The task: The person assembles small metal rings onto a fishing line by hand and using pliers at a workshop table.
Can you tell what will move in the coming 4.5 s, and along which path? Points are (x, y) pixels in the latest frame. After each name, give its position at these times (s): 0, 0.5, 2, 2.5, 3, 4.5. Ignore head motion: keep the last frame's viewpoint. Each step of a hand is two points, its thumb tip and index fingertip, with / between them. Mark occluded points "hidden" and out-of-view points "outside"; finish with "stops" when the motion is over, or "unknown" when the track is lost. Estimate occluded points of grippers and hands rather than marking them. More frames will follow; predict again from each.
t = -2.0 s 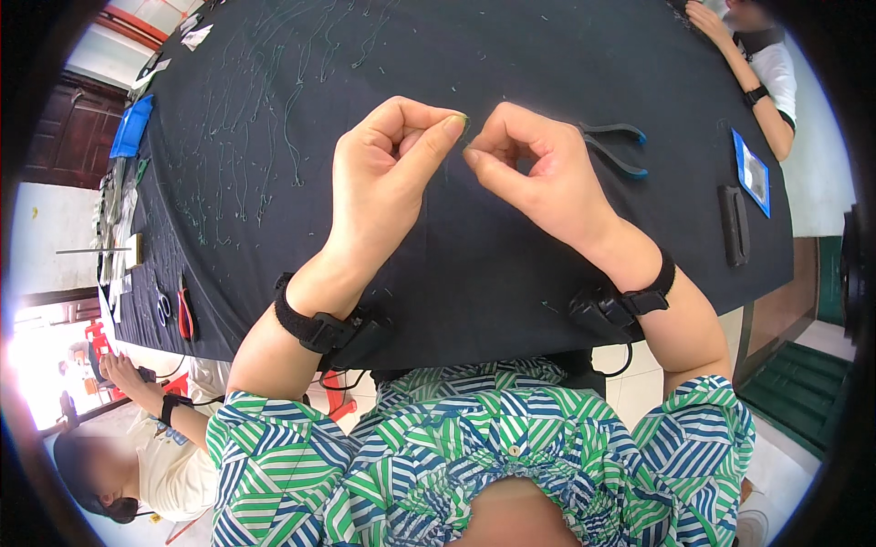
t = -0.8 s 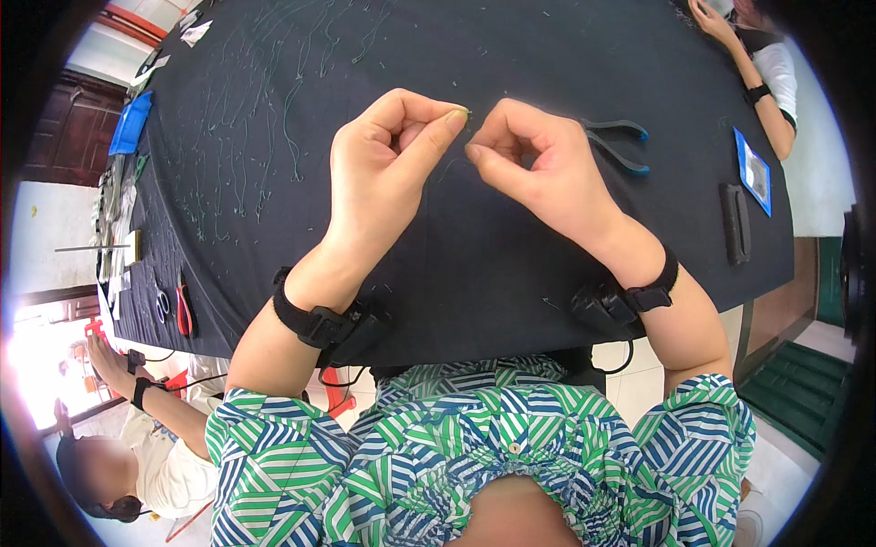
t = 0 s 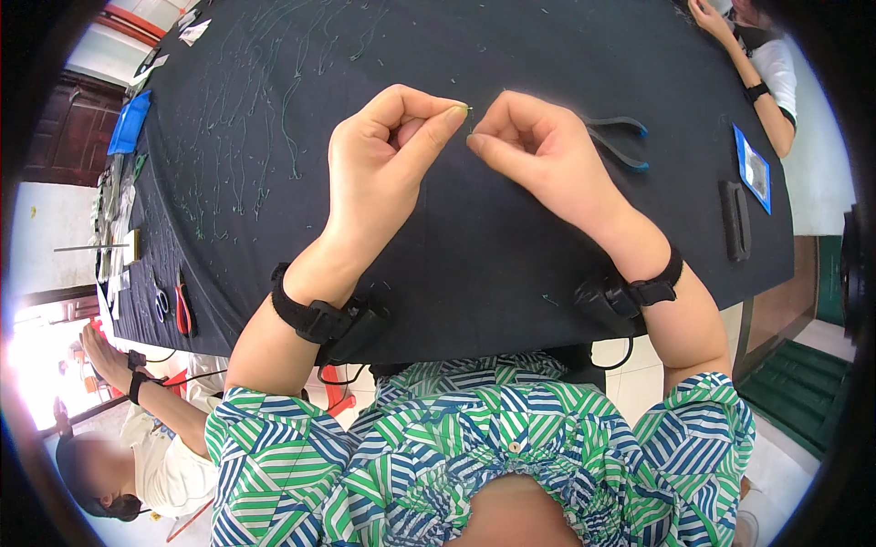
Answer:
green fishing line: (469, 120) (469, 122) (441, 153) (455, 126) (468, 119) (477, 120)
left hand: (456, 117)/(454, 114) (459, 114)/(460, 114) (433, 100)/(443, 100) (443, 107)/(450, 108) (450, 111)/(453, 110) (467, 128)/(465, 129)
right hand: (479, 144)/(486, 148) (486, 152)/(492, 146) (469, 170)/(476, 141) (466, 138)/(460, 147) (484, 135)/(491, 130) (493, 130)/(497, 118)

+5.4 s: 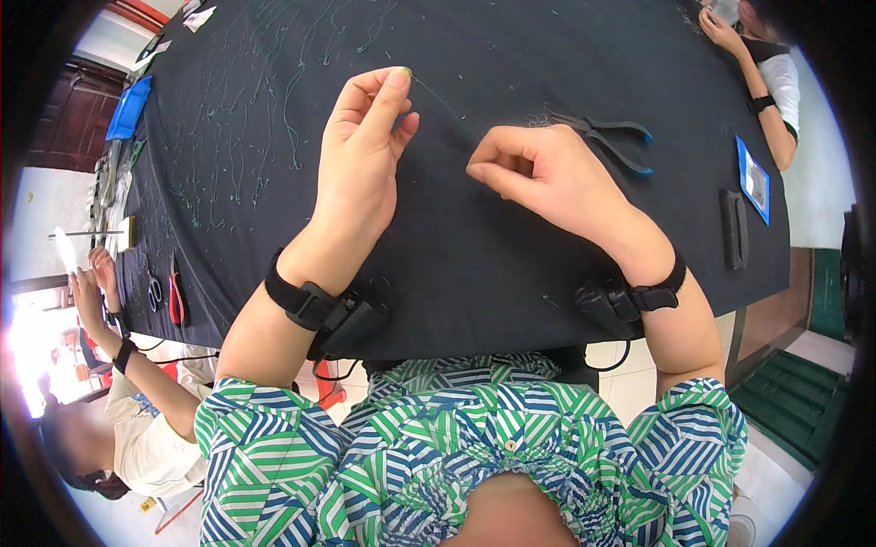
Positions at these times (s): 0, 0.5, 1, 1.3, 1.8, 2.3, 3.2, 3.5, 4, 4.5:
green fishing line: (445, 105) (451, 114) (452, 104) (464, 107) (480, 115) (481, 116) (449, 146) (452, 158) (464, 113) (454, 114)
blue-handled pliers: (602, 137) (602, 137) (602, 137) (602, 137) (602, 137) (602, 137) (602, 137) (602, 137) (600, 132) (567, 105)
left hand: (398, 77)/(403, 74) (405, 75)/(415, 76) (430, 84)/(439, 86) (444, 92)/(453, 95) (468, 108)/(473, 111) (467, 109)/(471, 110) (436, 89)/(444, 97) (439, 86)/(450, 95) (456, 101)/(463, 112) (451, 107)/(455, 117)
right hand: (481, 173)/(486, 172) (483, 156)/(496, 173) (480, 170)/(493, 178) (502, 119)/(491, 109) (491, 129)/(482, 133) (499, 131)/(505, 130) (468, 204)/(480, 200) (466, 227)/(473, 217) (617, 152)/(627, 128) (580, 124)/(595, 124)

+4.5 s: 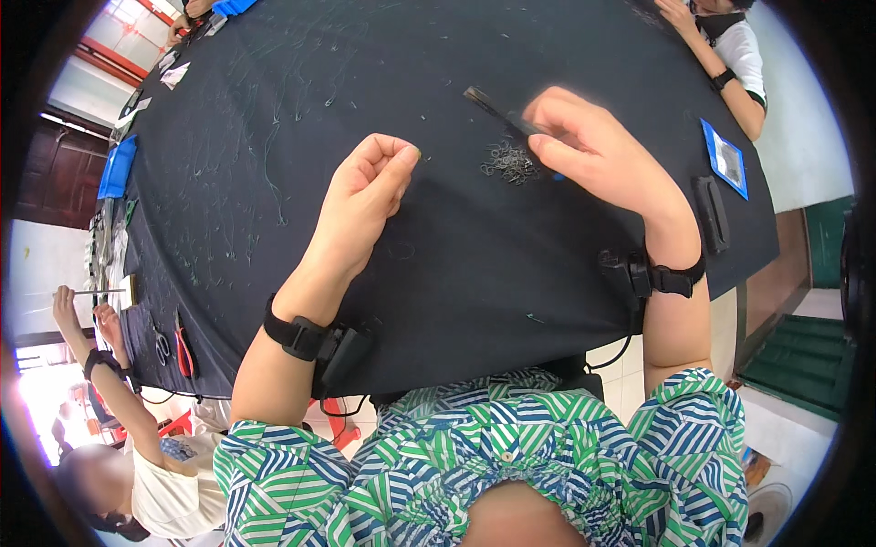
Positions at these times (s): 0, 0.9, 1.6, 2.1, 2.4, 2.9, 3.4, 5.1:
green fishing line: (416, 156) (412, 147) (415, 144) (465, 87) (481, 73) (498, 70) (448, 116) (469, 172)
blue-handled pliers: (521, 129) (476, 156) (477, 154) (591, 82) (629, 70) (648, 73) (505, 180) (476, 230)
left hand: (412, 150)/(418, 158) (405, 143)/(409, 146) (409, 143)/(409, 150) (395, 133)/(397, 137) (382, 127)/(386, 133) (377, 120)/(380, 128) (375, 127)/(380, 136) (451, 177)/(451, 182)
right hand: (536, 144)/(553, 141) (504, 185)/(524, 167) (504, 178)/(524, 163) (598, 95)/(620, 95) (627, 84)/(645, 87) (643, 85)/(661, 88) (532, 198)/(548, 178) (494, 165)/(492, 144)

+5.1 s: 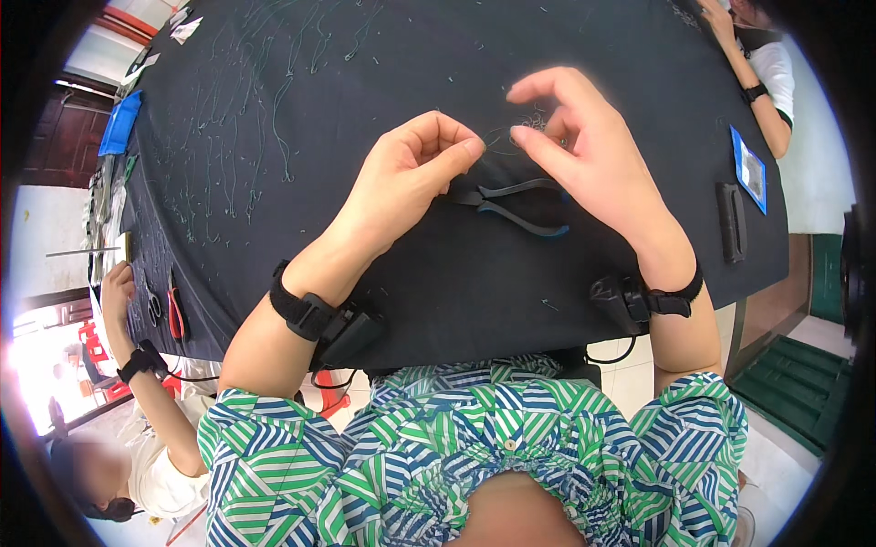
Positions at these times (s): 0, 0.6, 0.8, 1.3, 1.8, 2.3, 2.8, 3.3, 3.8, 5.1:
green fishing line: (498, 142) (489, 157) (490, 157) (491, 158) (495, 149) (492, 146) (493, 147) (491, 146) (491, 145) (511, 93)
left hand: (479, 145)/(477, 150) (479, 147)/(479, 150) (480, 147)/(479, 150) (482, 149)/(481, 152) (478, 140)/(477, 143) (484, 149)/(482, 150) (483, 152)/(481, 146) (481, 148)/(481, 145) (482, 150)/(481, 147) (443, 111)/(445, 116)
right hand: (526, 138)/(526, 115) (501, 157)/(505, 154) (504, 158)/(511, 156) (508, 154)/(512, 152) (520, 149)/(520, 133) (501, 159)/(501, 150) (508, 149)/(514, 153) (507, 148)/(510, 150) (507, 150)/(510, 150) (579, 86)/(576, 71)

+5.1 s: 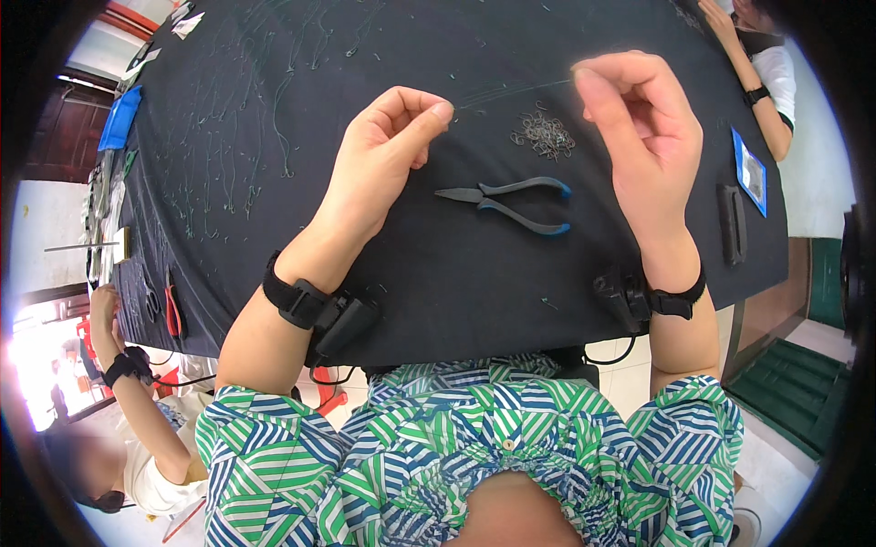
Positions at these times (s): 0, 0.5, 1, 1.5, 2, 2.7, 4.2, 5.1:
green fishing line: (512, 92) (558, 146) (594, 196) (595, 185) (562, 171) (487, 148) stops
left hand: (443, 108)/(446, 113) (499, 160)/(499, 165) (521, 189)/(524, 194) (514, 184)/(513, 190) (473, 141)/(471, 146) (471, 145)/(472, 139) (479, 152)/(479, 143) (480, 146)/(475, 133)
right hand: (580, 85)/(578, 70) (660, 119)/(650, 108) (686, 166)/(658, 144) (677, 125)/(662, 112) (646, 104)/(612, 35) (505, 170)/(497, 110) (512, 156)/(515, 146) (516, 156)/(517, 146)

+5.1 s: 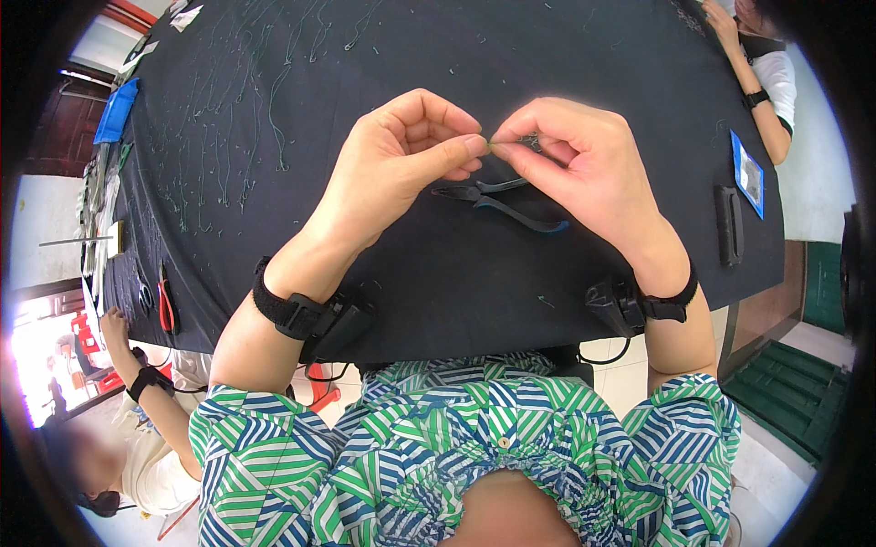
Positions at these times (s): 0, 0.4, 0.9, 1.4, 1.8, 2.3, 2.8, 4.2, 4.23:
green fishing line: (489, 142) (522, 108) (544, 90) (552, 84) (551, 76) (303, 136) hidden hidden hidden
left hand: (477, 142)/(472, 129) (470, 135)/(467, 119) (465, 126)/(461, 113) (466, 125)/(460, 108) (460, 118)/(450, 107) (278, 142)/(271, 132) (93, 163)/(91, 161) (139, 224)/(146, 234) (142, 220)/(147, 230)
right hand: (513, 153)/(514, 142) (577, 86)/(583, 77) (621, 63)/(623, 57) (645, 56)/(649, 49) (650, 52)/(650, 46) (645, 50)/(647, 50) (630, 59)/(633, 59) (624, 71)/(627, 71) (627, 73)/(629, 72)

